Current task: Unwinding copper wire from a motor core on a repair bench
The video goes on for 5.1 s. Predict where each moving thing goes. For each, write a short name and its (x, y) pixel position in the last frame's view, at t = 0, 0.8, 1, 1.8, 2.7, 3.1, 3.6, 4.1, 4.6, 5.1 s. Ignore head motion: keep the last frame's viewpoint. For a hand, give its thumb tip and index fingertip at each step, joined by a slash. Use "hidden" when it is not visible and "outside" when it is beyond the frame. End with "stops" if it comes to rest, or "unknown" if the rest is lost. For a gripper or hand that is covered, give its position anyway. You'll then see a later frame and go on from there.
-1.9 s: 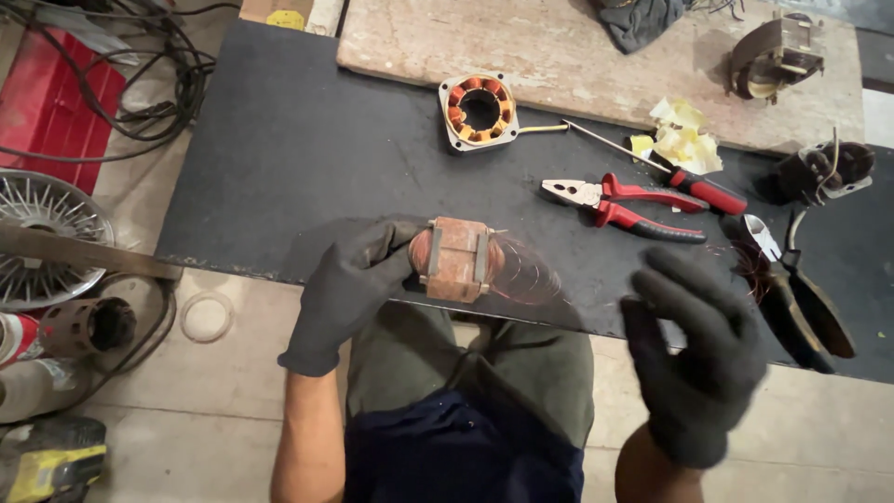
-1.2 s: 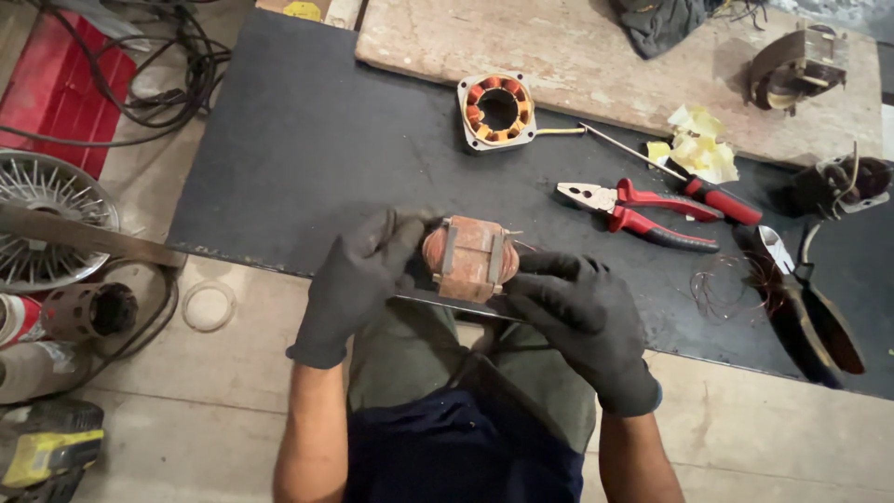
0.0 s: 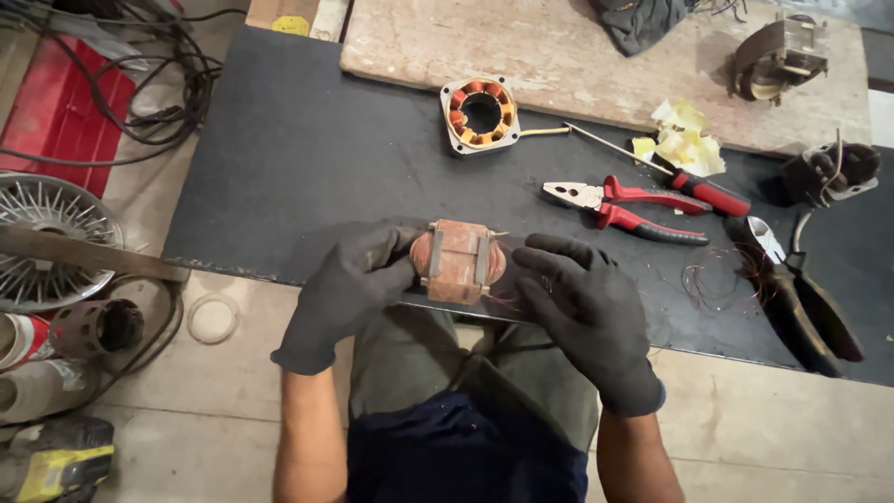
left hand: (422, 254)/(428, 268) (428, 258)/(400, 280) (417, 262)/(432, 232) (415, 247)/(424, 235) (401, 259)/(429, 240) (410, 245)/(423, 231) (411, 242)/(420, 231) (417, 250)/(431, 241) (391, 232)/(409, 239) (408, 242)/(420, 227)
right hand: (524, 287)/(518, 259) (514, 287)/(488, 257) (506, 275)/(494, 269) (498, 300)/(496, 291) (521, 284)/(506, 242) (490, 289)/(489, 289) (489, 294)/(487, 279) (537, 290)/(526, 259) (501, 292)/(495, 274) (499, 292)/(502, 273)

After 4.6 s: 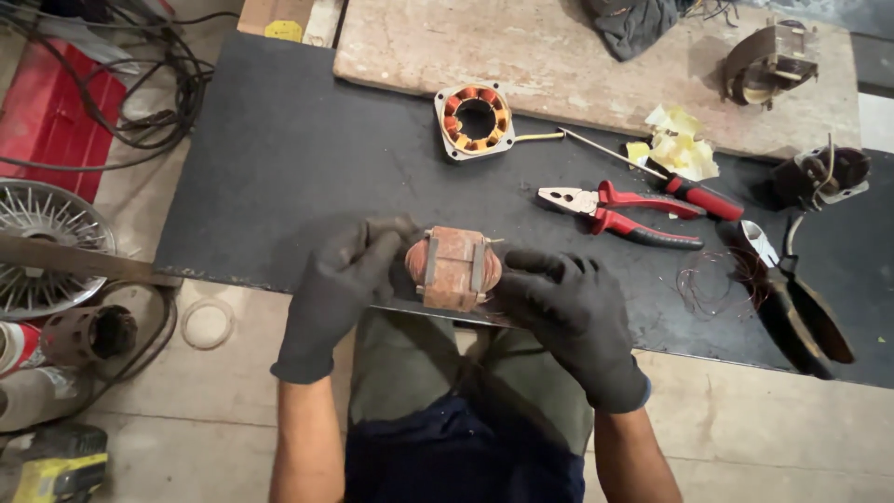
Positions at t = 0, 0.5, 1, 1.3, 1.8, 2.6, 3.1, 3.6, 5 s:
left hand: (389, 239)/(407, 245) (406, 249)/(418, 233) (425, 261)/(435, 265) (399, 243)/(414, 246) (402, 265)/(414, 239) (408, 249)/(415, 252) (397, 267)/(411, 242) (411, 267)/(422, 243) (397, 282)/(401, 251)
right hand: (499, 298)/(493, 281) (497, 299)/(500, 279) (503, 308)/(497, 268) (494, 303)/(490, 275) (484, 295)/(500, 286) (507, 303)/(515, 286) (485, 303)/(496, 302) (484, 297)/(503, 301) (497, 333)/(485, 272)

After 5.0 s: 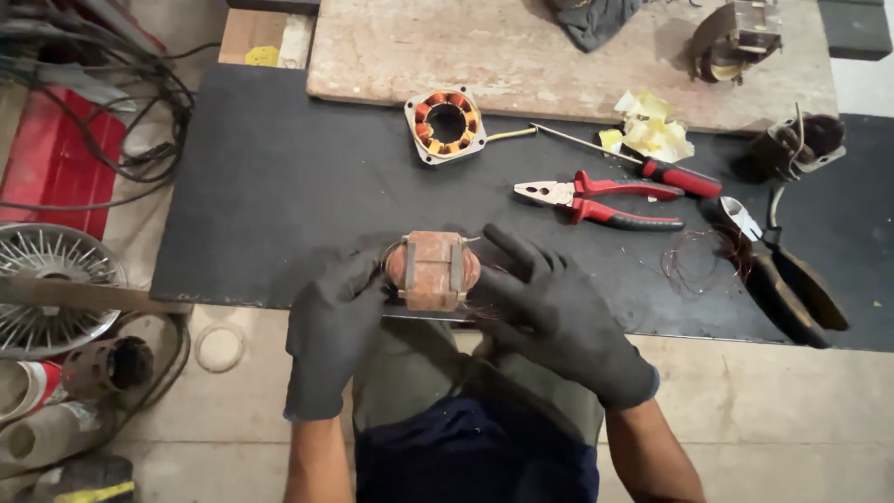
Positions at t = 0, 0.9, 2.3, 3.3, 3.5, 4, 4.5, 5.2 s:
loose copper wire bundle: (483, 305) (524, 277) (498, 267) (491, 259) (487, 262) (489, 269) (492, 256) (490, 255)
left hand: (380, 286)/(382, 256) (371, 262)/(386, 248) (358, 252)/(384, 250) (394, 258)/(396, 250) (390, 266)/(385, 283) (396, 269)/(390, 282) (386, 255)/(397, 255) (362, 250)/(391, 253)
right hand: (484, 328)/(464, 268) (554, 293)/(539, 237) (497, 323)/(480, 294) (492, 299)/(477, 278) (488, 299)/(492, 258) (490, 308)/(474, 264) (465, 308)/(465, 294) (477, 310)/(467, 287)

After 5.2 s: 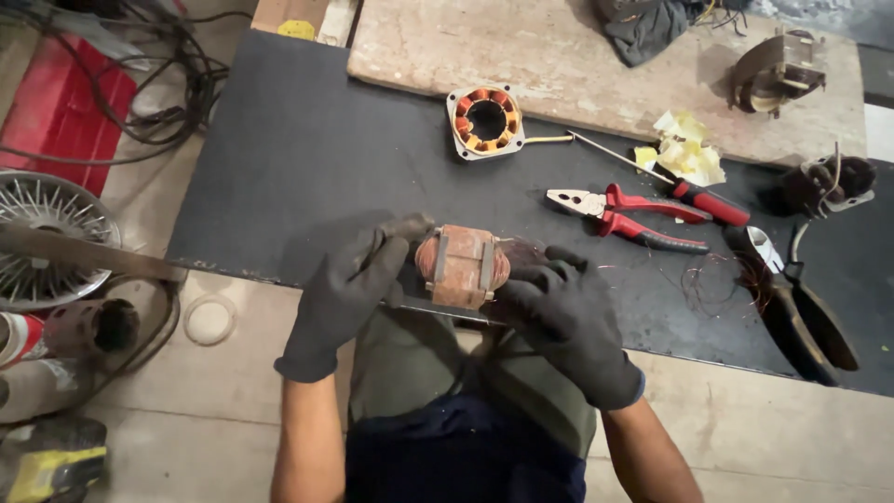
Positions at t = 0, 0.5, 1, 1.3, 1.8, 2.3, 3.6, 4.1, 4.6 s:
loose copper wire bundle: (522, 260) (525, 262) (528, 258) (530, 263) (541, 264) (525, 314) (528, 277) (561, 275) (536, 269)
left hand: (403, 238)/(428, 245) (403, 252)/(423, 237) (404, 257)/(428, 237) (420, 270)/(433, 240) (423, 275)/(410, 294) (419, 291)/(414, 282) (429, 255)/(431, 255) (417, 260)/(415, 238) (413, 274)/(407, 263)
right hand: (501, 314)/(495, 289) (501, 313)/(503, 299) (495, 312)/(507, 288) (503, 316)/(507, 299) (521, 316)/(527, 294) (500, 341)/(510, 264) (514, 343)/(496, 294) (579, 307)/(545, 279) (547, 296)/(519, 277)

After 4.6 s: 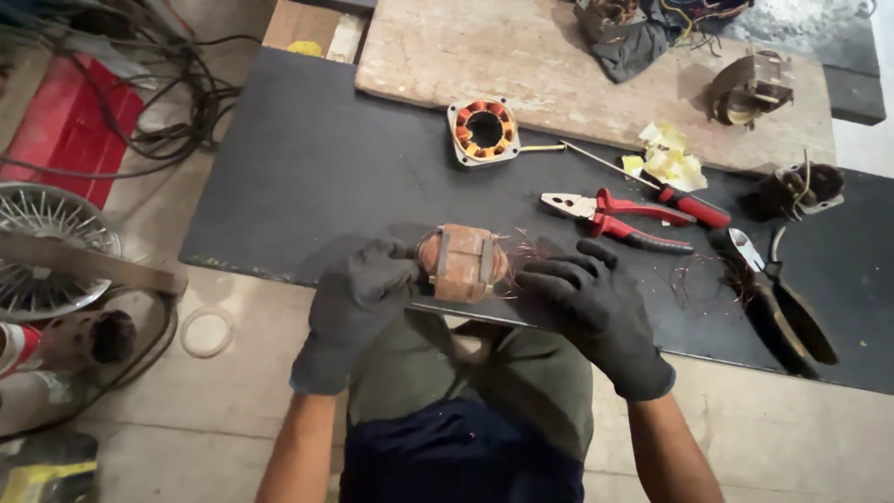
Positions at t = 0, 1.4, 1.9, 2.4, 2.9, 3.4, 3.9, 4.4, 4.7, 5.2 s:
loose copper wire bundle: (528, 263) (551, 272) (551, 272) (551, 272) (551, 272) (603, 303) (615, 371) (586, 410) (589, 428) (569, 464)
left hand: (414, 274)/(409, 264) (389, 257)/(404, 227) (402, 269)/(414, 234) (407, 265)/(417, 235) (449, 357)/(422, 293) (611, 333)/(597, 245) (625, 383)/(654, 354) (608, 455)/(633, 422) (592, 454)/(565, 350) (567, 449)/(575, 394)
right hand: (539, 290)/(512, 275) (603, 338)/(650, 279) (503, 318)/(514, 257) (621, 283)/(621, 260) (740, 418)/(760, 392) (628, 433)/(642, 381) (635, 407)/(588, 374) (603, 426)/(596, 407) (601, 450)/(597, 428) outside/(565, 418)

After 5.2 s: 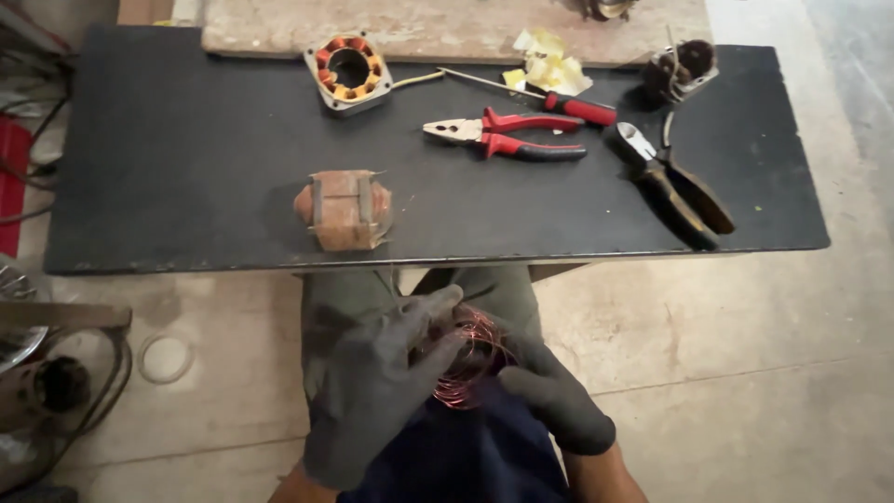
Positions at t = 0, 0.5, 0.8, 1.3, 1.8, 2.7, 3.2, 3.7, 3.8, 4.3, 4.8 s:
loose copper wire bundle: (468, 356) (443, 331) (437, 335) (431, 325) (395, 333) (393, 341) (397, 357) (405, 398) (407, 400) (413, 414) (414, 415)
left hand: (456, 341)/(452, 288) (402, 385)/(335, 305) (418, 378)/(411, 354) (428, 369)/(393, 316) (356, 344)/(368, 326) (394, 355)/(373, 311) (400, 341)/(383, 299) (421, 379)/(376, 311) (413, 374)/(373, 315) (402, 395)/(393, 323) (369, 349)/(369, 299)
right hand: (505, 383)/(464, 319) (451, 343)/(431, 331) (449, 362)/(435, 355) (437, 362)/(426, 352) (430, 461)/(416, 371) (410, 354)/(407, 315) (415, 379)/(404, 343) (390, 377)/(369, 316) (379, 376)/(355, 344) (357, 386)/(370, 393) (398, 351)/(406, 375)

